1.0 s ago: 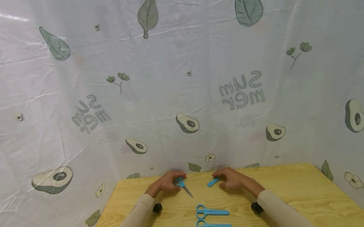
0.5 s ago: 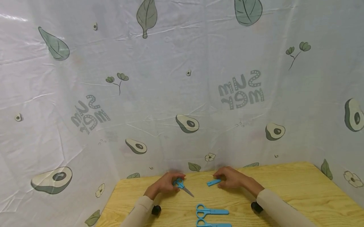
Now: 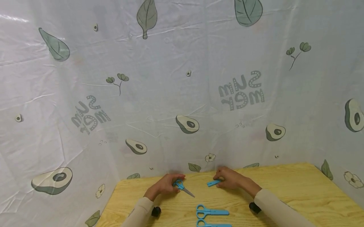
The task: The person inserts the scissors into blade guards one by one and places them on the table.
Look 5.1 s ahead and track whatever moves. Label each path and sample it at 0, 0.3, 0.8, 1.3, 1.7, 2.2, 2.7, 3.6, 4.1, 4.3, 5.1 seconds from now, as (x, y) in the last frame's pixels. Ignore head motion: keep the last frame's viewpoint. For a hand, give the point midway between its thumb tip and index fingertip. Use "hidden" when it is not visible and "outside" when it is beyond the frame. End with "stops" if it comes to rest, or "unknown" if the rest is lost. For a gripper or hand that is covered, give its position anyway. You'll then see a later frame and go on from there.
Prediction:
blue plastic blade guard: (214, 183) (215, 183) (215, 183) (217, 182) (218, 183) (219, 183) (221, 183) (223, 183) (225, 183) (226, 183) (231, 181)
right hand: (218, 183) (219, 184) (219, 184) (221, 183) (222, 184) (223, 185) (223, 185) (226, 184) (228, 184) (228, 184) (234, 181)

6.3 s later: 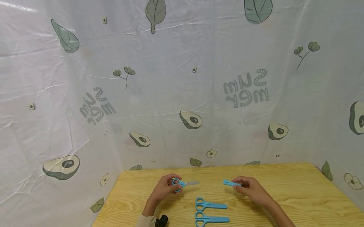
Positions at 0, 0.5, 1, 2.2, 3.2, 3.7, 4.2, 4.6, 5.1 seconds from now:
blue-handled scissors: (183, 184) (186, 187) (187, 191) (195, 197) (196, 200) (198, 203) (201, 207) stops
blue plastic blade guard: (232, 183) (232, 186) (230, 191) (227, 199) (226, 203) (224, 205) (223, 209) stops
left hand: (185, 182) (187, 186) (189, 189) (196, 195) (198, 198) (200, 201) (203, 205) (204, 207) (205, 208)
right hand: (236, 184) (236, 187) (234, 191) (231, 199) (230, 202) (228, 204) (227, 208) (226, 209) (225, 209)

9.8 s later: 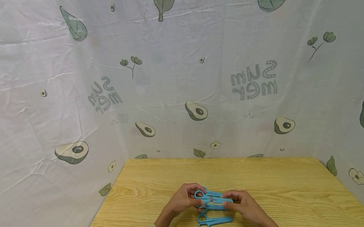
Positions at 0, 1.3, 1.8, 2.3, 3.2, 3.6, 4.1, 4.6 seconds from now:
blue-handled scissors: (208, 199) (210, 200) (208, 195) (207, 188) (208, 180) stops
blue plastic blade guard: (223, 200) (222, 202) (220, 195) (218, 189) (217, 181) stops
left hand: (209, 198) (210, 200) (209, 196) (206, 187) (205, 178) stops
right hand: (226, 200) (223, 200) (223, 195) (223, 190) (222, 182) (221, 181) (223, 183) (225, 184)

